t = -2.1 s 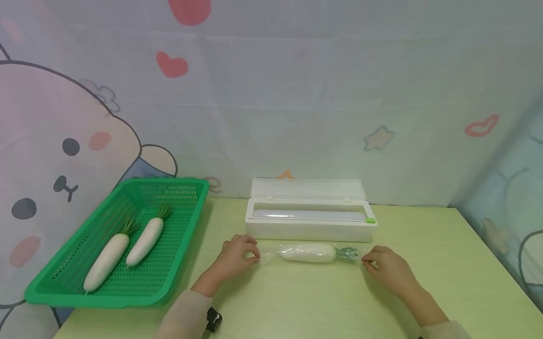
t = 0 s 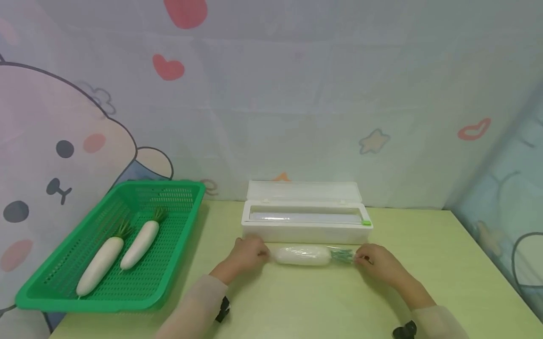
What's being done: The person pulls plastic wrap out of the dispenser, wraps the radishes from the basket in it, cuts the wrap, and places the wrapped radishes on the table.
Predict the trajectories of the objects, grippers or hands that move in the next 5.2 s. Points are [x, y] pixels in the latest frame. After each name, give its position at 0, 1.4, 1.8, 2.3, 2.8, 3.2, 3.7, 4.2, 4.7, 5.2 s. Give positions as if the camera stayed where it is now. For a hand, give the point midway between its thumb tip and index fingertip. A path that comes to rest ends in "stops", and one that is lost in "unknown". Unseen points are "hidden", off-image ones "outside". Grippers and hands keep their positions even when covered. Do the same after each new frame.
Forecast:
white radish with green top: [308, 255] [304, 267] [305, 268] [302, 268] [302, 266] [310, 268] [321, 272] [351, 272] [405, 262] [426, 257]
left hand: [267, 252] [263, 267] [263, 267] [261, 266] [261, 261] [267, 261] [276, 266] [302, 267] [353, 257] [375, 255]
right hand: [347, 255] [347, 254] [347, 256] [347, 257] [346, 260] [354, 261] [364, 261] [393, 258] [444, 250] [460, 248]

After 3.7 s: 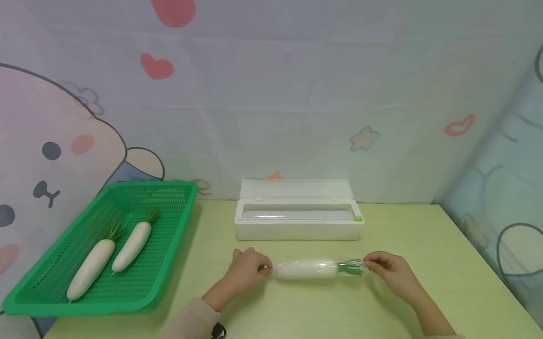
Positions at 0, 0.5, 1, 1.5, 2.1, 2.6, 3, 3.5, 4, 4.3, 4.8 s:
white radish with green top: [314, 268] [344, 267] [396, 253] [415, 248] stops
left hand: [270, 264] [296, 264] [346, 253] [367, 250] [367, 253] [330, 225] [272, 192] [253, 205] [253, 215] [252, 214] [252, 210]
right hand: [356, 256] [383, 253] [432, 244] [447, 241] unknown

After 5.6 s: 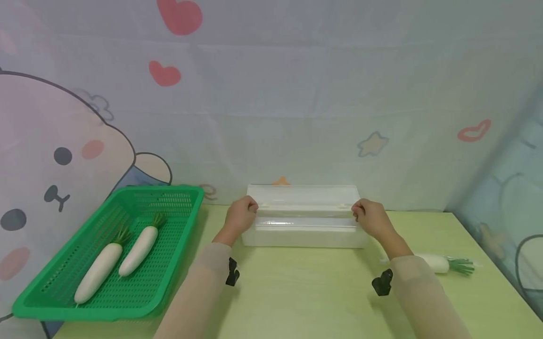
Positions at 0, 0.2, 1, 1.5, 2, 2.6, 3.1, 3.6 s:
clear plastic wrap sheet: [305, 216] [305, 215] [305, 215] [306, 213] [306, 208] [308, 202] [307, 196] [308, 190]
left hand: [256, 205] [257, 204] [259, 207] [257, 200] [256, 193] [255, 182] [253, 172] [252, 163]
right hand: [347, 207] [347, 206] [347, 207] [350, 199] [352, 193] [355, 182] [357, 172] [360, 164]

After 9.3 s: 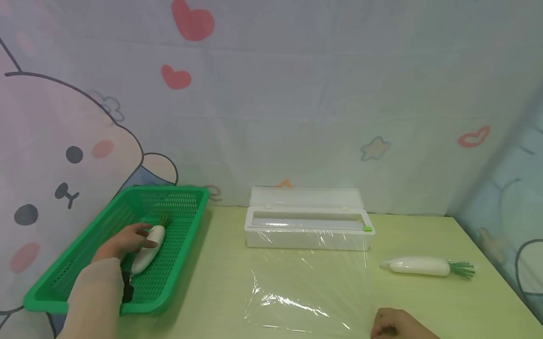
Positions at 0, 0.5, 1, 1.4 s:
white radish with green top: [150, 248] [159, 245] [158, 223] [195, 204]
left hand: [161, 232] [165, 237] [166, 217] [197, 203]

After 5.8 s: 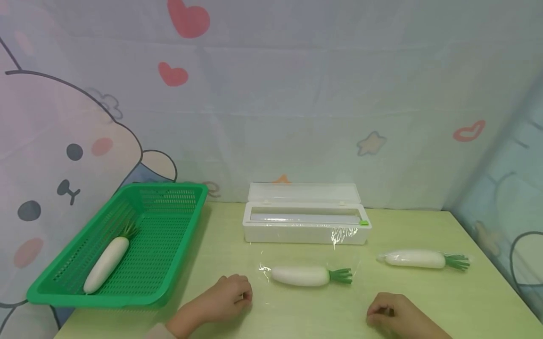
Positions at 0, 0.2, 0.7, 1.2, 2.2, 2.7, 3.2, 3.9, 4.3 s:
white radish with green top: [305, 276] [305, 276] [305, 276] [305, 276] [305, 276] [305, 273] [303, 269] [304, 257] [304, 254]
clear plastic wrap sheet: [307, 265] [307, 262] [306, 256] [305, 255] [306, 256] [306, 255] [306, 253] [305, 248] [305, 247]
left hand: [247, 296] [248, 290] [251, 261] [253, 254] [256, 262] [279, 263] [286, 266] [284, 254] [285, 248]
right hand: [360, 308] [361, 298] [354, 272] [349, 254] [350, 262] [336, 250] [315, 264] [313, 252] [314, 248]

